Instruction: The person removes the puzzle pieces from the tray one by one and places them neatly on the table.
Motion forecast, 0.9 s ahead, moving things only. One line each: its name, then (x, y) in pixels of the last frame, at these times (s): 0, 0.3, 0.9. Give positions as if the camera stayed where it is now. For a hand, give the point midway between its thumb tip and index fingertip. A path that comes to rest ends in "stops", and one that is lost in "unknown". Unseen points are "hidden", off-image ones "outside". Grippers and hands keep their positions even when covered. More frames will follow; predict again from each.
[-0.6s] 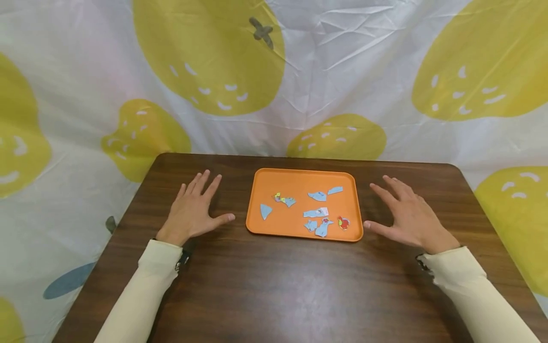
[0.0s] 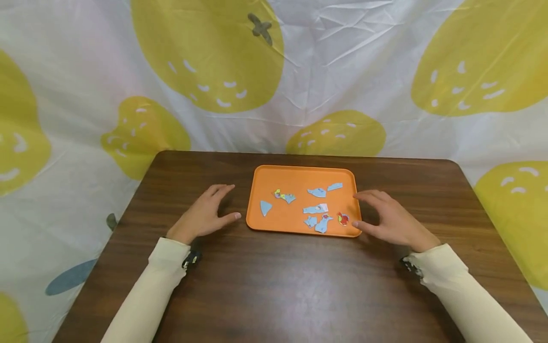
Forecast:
left hand: (243, 198) (247, 201) (255, 210)
right hand: (352, 208) (347, 213) (340, 216)

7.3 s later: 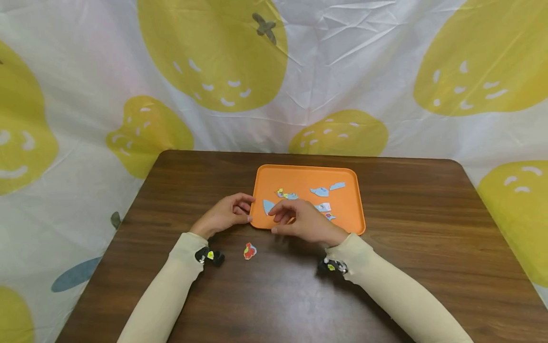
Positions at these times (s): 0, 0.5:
right hand: (274, 221) (293, 209)

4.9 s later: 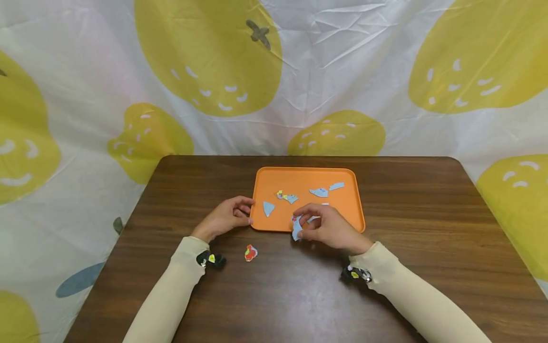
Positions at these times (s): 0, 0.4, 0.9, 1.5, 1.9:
light blue puzzle piece with red tip: (296, 229) (288, 232) (277, 241) (266, 250) (265, 251)
right hand: (297, 224) (289, 227) (279, 234) (270, 243) (269, 244)

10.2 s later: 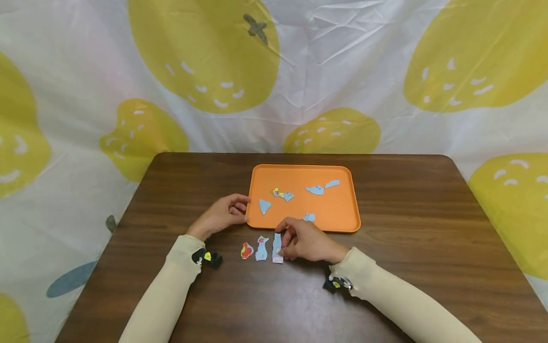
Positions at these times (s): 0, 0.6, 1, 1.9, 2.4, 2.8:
right hand: (280, 240) (287, 232) (291, 223) (302, 211) (305, 213) (305, 214)

